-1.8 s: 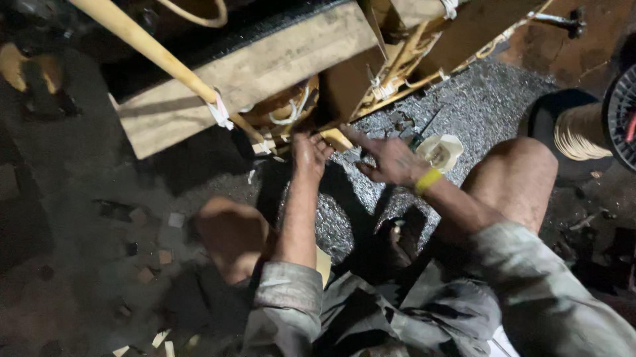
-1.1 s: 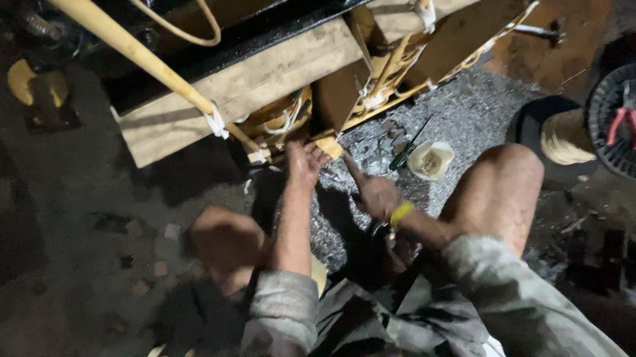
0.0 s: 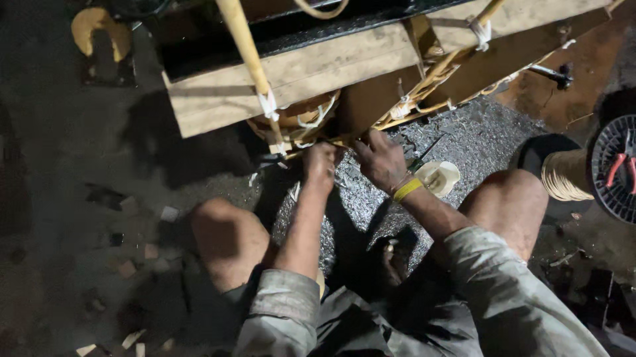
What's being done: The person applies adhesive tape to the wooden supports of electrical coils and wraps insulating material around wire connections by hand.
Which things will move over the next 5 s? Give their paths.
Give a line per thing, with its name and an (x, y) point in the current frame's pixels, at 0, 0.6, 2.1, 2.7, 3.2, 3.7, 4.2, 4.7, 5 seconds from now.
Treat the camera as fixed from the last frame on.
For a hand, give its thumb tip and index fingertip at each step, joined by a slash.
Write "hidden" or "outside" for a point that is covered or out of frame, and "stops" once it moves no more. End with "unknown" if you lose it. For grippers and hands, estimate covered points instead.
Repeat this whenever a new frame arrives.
short tan insulating paper strip: (338, 145) (343, 141) (343, 147) (347, 150) (351, 144) (348, 142) hidden hidden hidden
left hand: (326, 157)/(316, 145) (343, 147)/(322, 139) (339, 144)/(322, 141) (337, 146)/(334, 141) (347, 152)/(343, 143) (344, 142)/(339, 145) (344, 132)/(340, 141) (338, 146)/(335, 146) (338, 148)/(335, 147)
right hand: (362, 156)/(352, 140) (356, 147)/(355, 134) (352, 157)/(353, 150) (355, 149)/(351, 154) (357, 143)/(352, 145) (355, 150)/(352, 138) (353, 175)/(358, 136) (358, 158)/(354, 148) (350, 157)/(353, 157)

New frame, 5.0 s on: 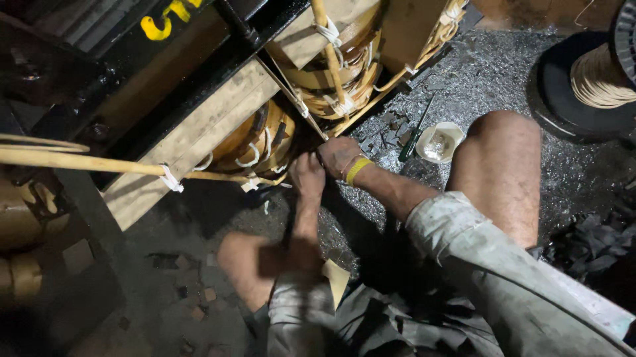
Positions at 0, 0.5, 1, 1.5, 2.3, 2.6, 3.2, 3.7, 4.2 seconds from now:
long pale yellow paper sheet: (336, 280) (336, 280) (336, 280) (336, 280) (336, 280) (309, 317) (310, 297) (306, 292) (315, 277)
left hand: (313, 154)/(310, 154) (321, 163)/(302, 132) (317, 148)/(312, 136) (316, 153)/(302, 138) (307, 221)/(298, 198) (314, 280)/(290, 246) (308, 277)/(288, 235) (300, 289)/(264, 246) (308, 268)/(306, 272)
right hand: (323, 160)/(328, 158) (327, 164)/(315, 155) (347, 194)/(339, 190) (342, 234)/(329, 220) (308, 260)/(303, 259) (310, 225)/(307, 222) (317, 234)/(322, 255) (313, 235)/(300, 206) (324, 235)/(311, 213)

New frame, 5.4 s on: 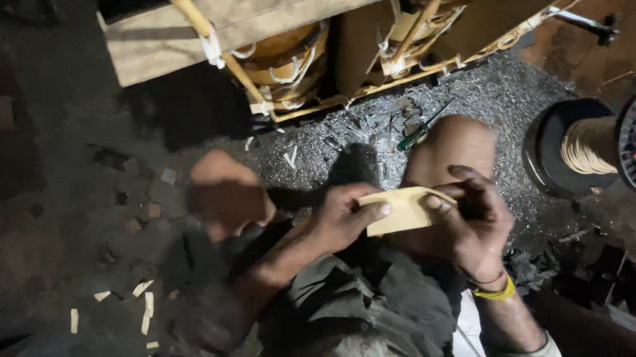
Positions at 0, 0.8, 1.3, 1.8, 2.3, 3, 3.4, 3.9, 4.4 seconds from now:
folded tan insulating paper strip: (405, 209) (449, 203) (451, 207) (450, 207) (590, 192) (440, 192) (422, 211) (296, 147) (295, 154)
left hand: (388, 212)/(386, 191) (413, 194)/(428, 193) (417, 195)/(426, 197) (436, 201)/(424, 178) (445, 185)/(430, 151) (371, 185)/(374, 183) (401, 202)/(403, 201) (296, 134)/(300, 140) (292, 142)/(295, 139)
right hand: (437, 199)/(456, 169) (488, 217)/(485, 208) (494, 214)/(503, 185) (486, 200)/(534, 176) (573, 208)/outside (478, 185)/(531, 137) (473, 176)/(486, 134) (429, 149)/(428, 128) (380, 129)/(376, 109)

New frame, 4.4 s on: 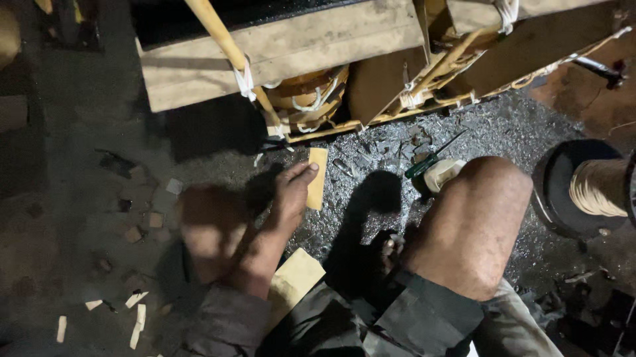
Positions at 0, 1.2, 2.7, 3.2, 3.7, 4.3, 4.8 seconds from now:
folded tan insulating paper strip: (316, 178) (389, 205) (318, 181) (316, 169) (314, 163) (314, 165) (309, 167)
left hand: (315, 167)/(317, 164) (385, 204)/(400, 196) (315, 172)/(313, 164) (311, 155)/(310, 144) (312, 148)/(313, 140) stops
right hand: (401, 161)/(399, 141) (415, 222)/(410, 194) (307, 143)/(309, 134) (307, 148)/(308, 139) (329, 141)/(330, 135) (314, 141)/(319, 139) (316, 137)/(316, 136)

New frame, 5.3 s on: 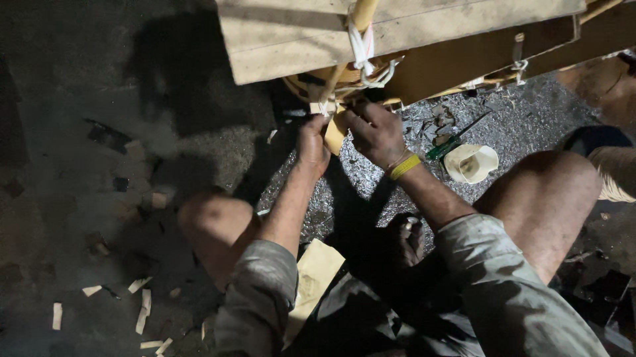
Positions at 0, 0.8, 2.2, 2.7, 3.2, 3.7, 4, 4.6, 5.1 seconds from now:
folded tan insulating paper strip: (336, 132) (339, 122) hidden hidden hidden (344, 104) (345, 106) (345, 107) (354, 113)
left hand: (328, 116)/(333, 111) (337, 115)/(337, 113) (293, 156)/(297, 144) (368, 144)/(361, 131) (328, 113)/(333, 108) (335, 116)/(333, 101) (340, 110)/(338, 100) (338, 113)/(341, 103) (343, 111)/(347, 121)
right hand: (352, 126)/(344, 113) (349, 118)/(349, 107) (305, 133)/(307, 134) (350, 96)/(342, 100) (355, 145)/(359, 123) (348, 130)/(357, 120) (365, 146)/(366, 133) (375, 127)/(380, 106) (364, 122)/(373, 106)

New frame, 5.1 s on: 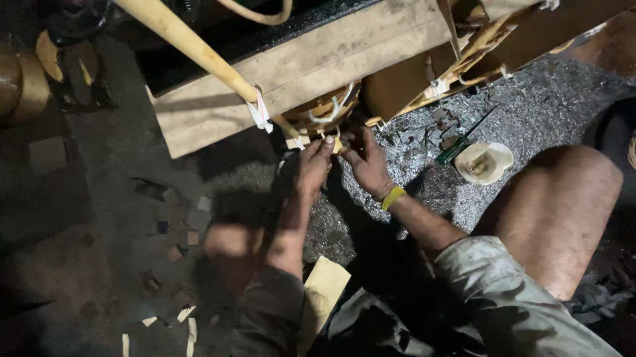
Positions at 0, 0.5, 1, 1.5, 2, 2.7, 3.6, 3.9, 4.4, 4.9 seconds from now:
left hand: (327, 144)/(334, 151) (336, 139)/(338, 144) (321, 143)/(329, 138) (330, 146)/(329, 141) (325, 149)/(323, 140) (326, 145)/(325, 138) (334, 144)/(333, 154) (332, 141)/(336, 151) (331, 142)/(329, 142) (329, 144)/(322, 138)
right hand: (346, 150)/(351, 135) (340, 161)/(344, 140) (348, 133)/(345, 134) (351, 155)/(346, 157) (335, 176)/(341, 165) (348, 165)/(333, 144) (348, 154)/(346, 133) (346, 142)/(347, 129) (342, 143)/(344, 145) (342, 140)/(343, 140)

